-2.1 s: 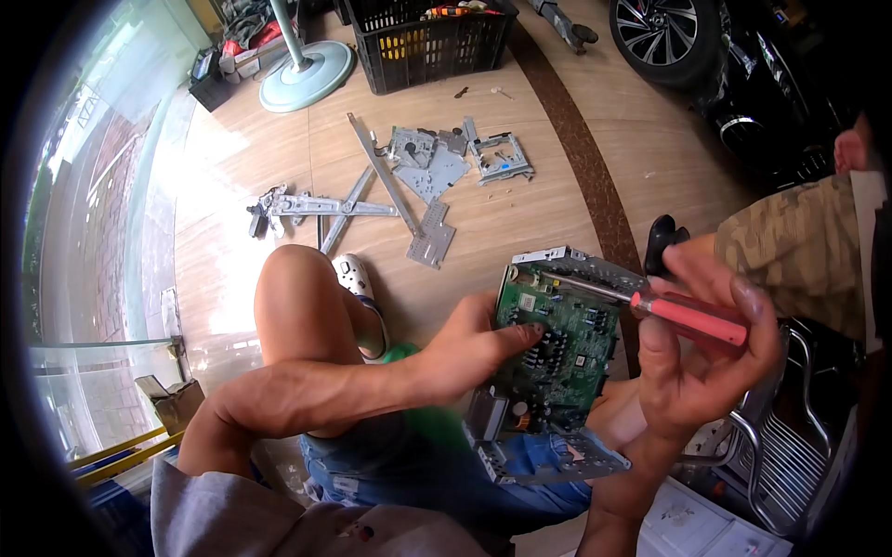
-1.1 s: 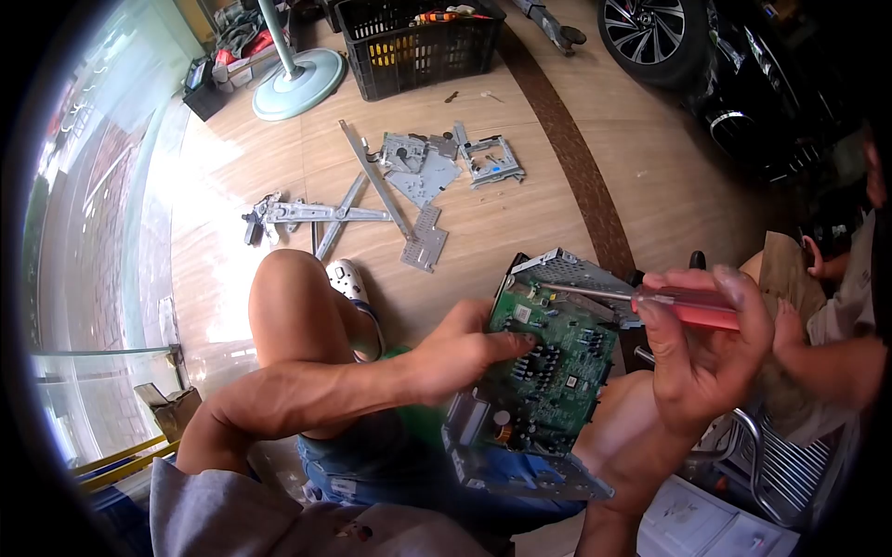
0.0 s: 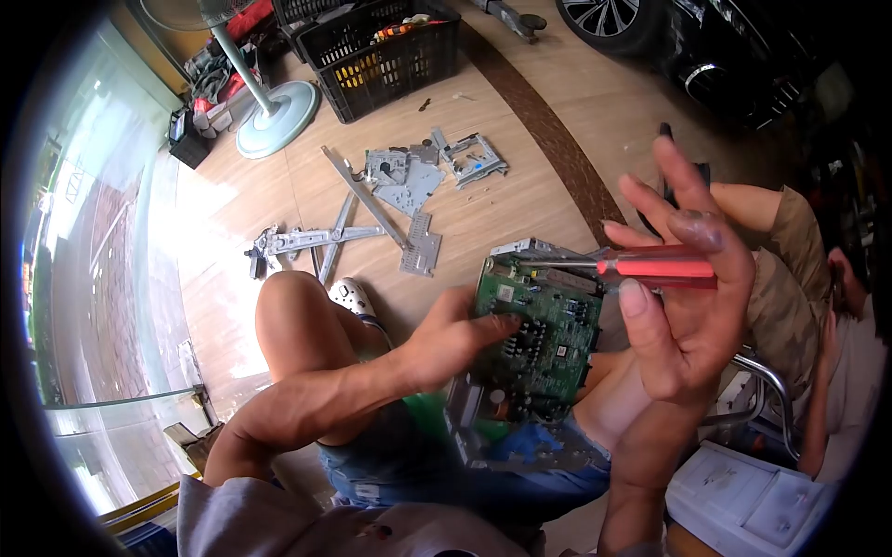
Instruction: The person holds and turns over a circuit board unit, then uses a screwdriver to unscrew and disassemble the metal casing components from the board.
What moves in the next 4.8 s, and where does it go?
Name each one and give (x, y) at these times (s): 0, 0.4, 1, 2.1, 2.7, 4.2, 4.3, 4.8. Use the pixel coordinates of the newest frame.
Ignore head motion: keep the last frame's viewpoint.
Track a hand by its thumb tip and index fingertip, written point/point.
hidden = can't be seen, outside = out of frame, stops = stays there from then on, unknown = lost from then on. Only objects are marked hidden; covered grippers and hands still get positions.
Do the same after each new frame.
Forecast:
green circuit board in metal casing: (534, 348) (532, 345) (522, 336) (517, 328) (511, 325) (475, 309) stops
red-handled screwdriver: (622, 267) (624, 275) (617, 269) (617, 265) (613, 255) (550, 253) (545, 254) (536, 265)
left hand: (518, 324)/(527, 310) (516, 318)/(526, 302) (509, 312)/(518, 296) (500, 306)/(510, 293) (494, 304)/(502, 287) (453, 284)/(461, 265) stops
right hand: (630, 268)/(700, 190) (627, 284)/(698, 205) (620, 279)/(666, 232) (625, 274)/(671, 218) (630, 264)/(670, 189) (567, 269)/(610, 203) (562, 269)/(600, 217) (550, 278)/(585, 230)

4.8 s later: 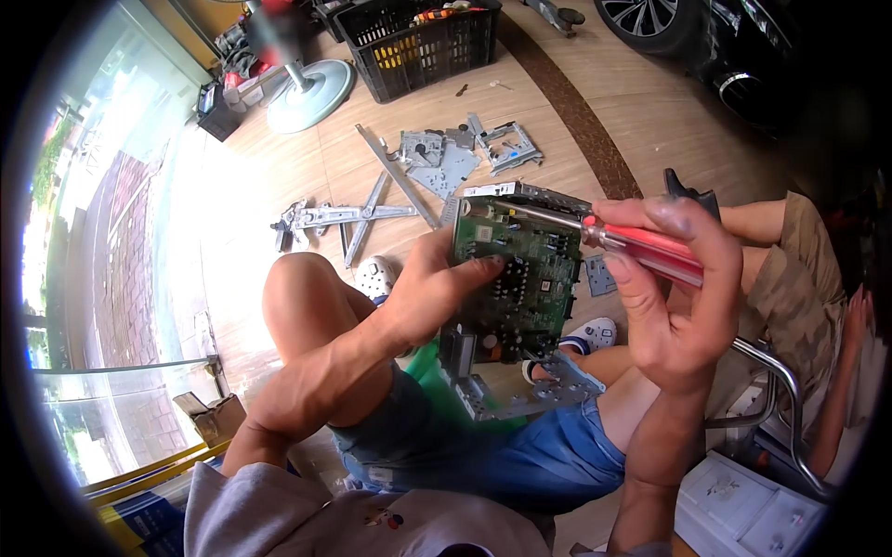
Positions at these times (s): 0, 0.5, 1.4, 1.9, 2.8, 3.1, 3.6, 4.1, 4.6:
green circuit board in metal casing: (514, 290) (517, 287) (517, 290) (515, 288) (516, 289) (512, 287) (511, 286) (521, 272) (506, 217)
red-handled screwdriver: (604, 234) (601, 234) (601, 233) (602, 230) (605, 231) (607, 229) (613, 233) (657, 242) (741, 277)
left hand: (499, 262)/(507, 246) (504, 263)/(511, 251) (502, 266)/(511, 254) (502, 265)/(509, 257) (503, 268)/(513, 258) (498, 266)/(506, 258) (501, 265)/(510, 255) (496, 235)/(509, 231) (464, 189)/(482, 180)
right hand: (613, 250)/(653, 203) (612, 256)/(645, 204) (608, 249)/(658, 189) (616, 246)/(662, 177) (621, 247)/(675, 180) (623, 252)/(672, 185) (624, 256)/(678, 238) (679, 262)/(753, 213) (791, 229)/(790, 208)

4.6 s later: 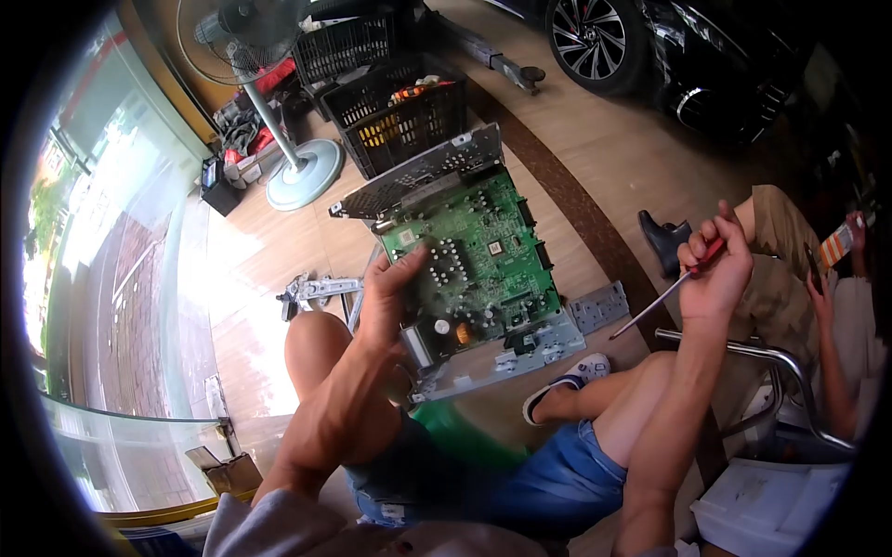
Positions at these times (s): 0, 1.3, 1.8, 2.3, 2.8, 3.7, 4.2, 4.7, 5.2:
green circuit board in metal casing: (463, 265) (482, 264) (473, 267) (454, 278) (453, 282) (318, 223) (311, 237) (322, 255) (307, 241)
red-handled screwdriver: (686, 276) hidden hidden hidden hidden (597, 300) (535, 294) (478, 280) hidden
left hand: (427, 247)/(442, 239) (429, 241)/(469, 228) (429, 236)/(454, 238) (409, 250)/(445, 254) (387, 276)/(436, 252) (276, 240)/(291, 223) (347, 309)/(325, 277) (369, 288)/(344, 276) (366, 280)/(344, 271)
right hand: (723, 218)/(720, 200) (543, 270)/(545, 273) (532, 266)/(530, 273) (512, 272)/(514, 279) (517, 268)/(540, 265) (583, 215)/(574, 233) (513, 266)/(519, 269) (454, 247)/(457, 248) (451, 224)/(451, 219)

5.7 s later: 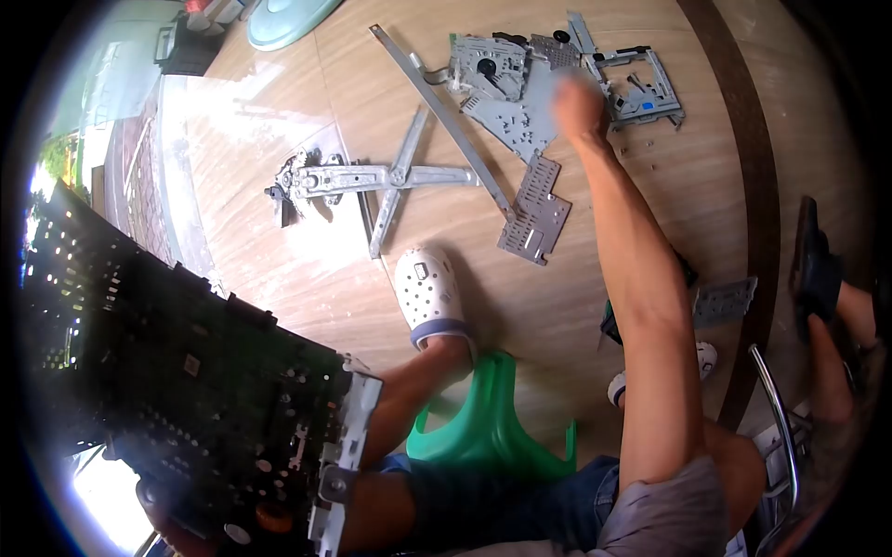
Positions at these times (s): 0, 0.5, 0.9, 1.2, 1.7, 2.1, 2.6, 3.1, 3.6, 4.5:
green circuit board in metal casing: (209, 397) (221, 403) outside hidden hidden outside outside outside outside outside
left hand: (376, 475)/(318, 427) (374, 504)/(312, 458) outside unknown
right hand: (560, 91)/(558, 84) (567, 92)/(566, 89) (609, 57)/(611, 58) unknown

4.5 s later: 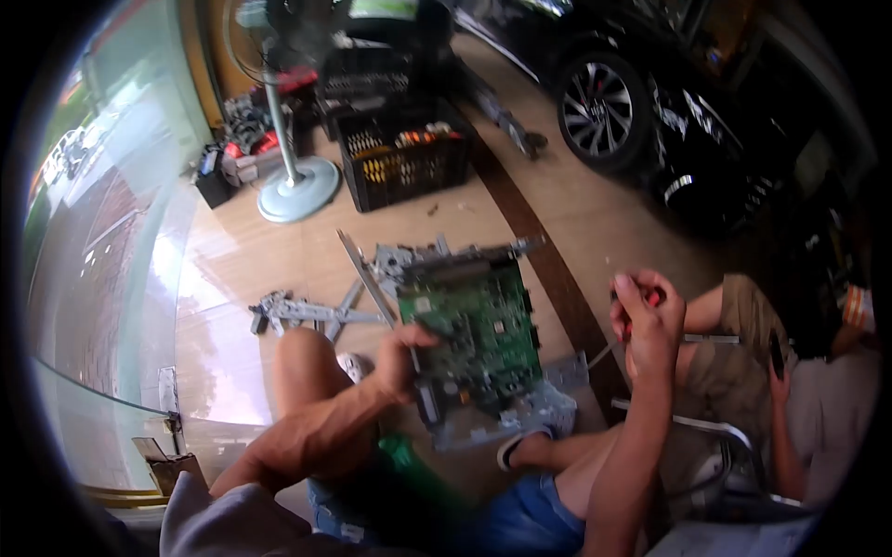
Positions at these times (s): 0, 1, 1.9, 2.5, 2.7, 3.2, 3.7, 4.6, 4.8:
green circuit board in metal casing: (471, 338) (502, 345) (489, 351) (499, 356) (493, 350) stops
red-handled screwdriver: (630, 326) (595, 309) (572, 312) (580, 311) (579, 311) (575, 313) (571, 313) (559, 318) (560, 317)
left hand: (428, 337)/(461, 322) (454, 347)/(484, 339) (456, 349)/(478, 328) unknown
right hand: (620, 275)/(620, 275) (560, 296)/(564, 289) (542, 302)/(547, 293) (543, 302)/(552, 298) (543, 303)/(552, 297) (543, 308)/(547, 303) (536, 303)/(543, 310) stops

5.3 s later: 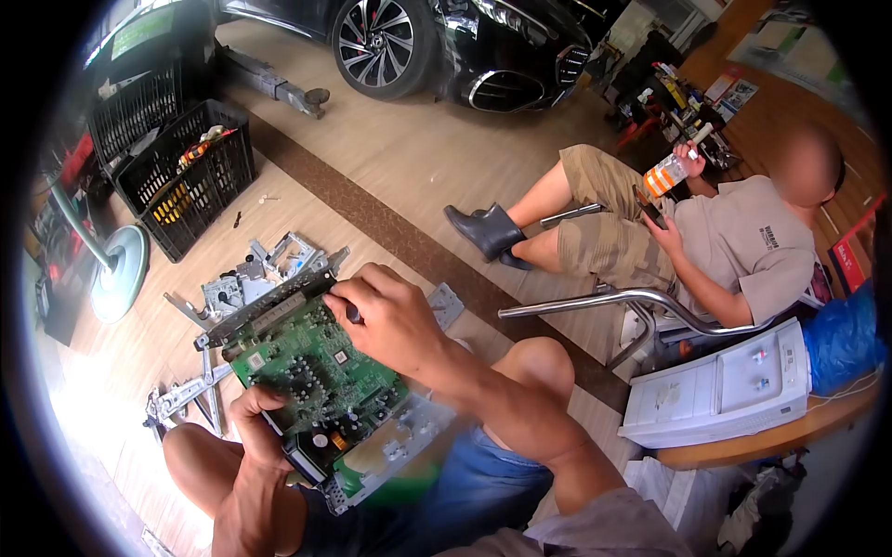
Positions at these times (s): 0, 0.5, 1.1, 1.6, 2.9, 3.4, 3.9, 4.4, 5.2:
red-handled screwdriver: (355, 313) (353, 318) (411, 291) (420, 296) (359, 302) (413, 308) (359, 307) (359, 301) (551, 244)
left hand: (273, 397)/(291, 367) (273, 396)/(294, 367) (273, 397)/(287, 375) (277, 389)/(282, 390) (274, 396)/(293, 369) (275, 398)/(291, 375) (280, 394)/(295, 370) (278, 389)/(300, 364) (273, 402)/(310, 361)
right hand: (334, 300)/(342, 292) (338, 304)/(347, 301) (335, 305)/(352, 303) (337, 303)/(346, 300) (340, 300)/(351, 292) (337, 301)/(347, 297) (344, 298)/(352, 294) (344, 298)/(352, 291) (862, 216)/(712, 86)

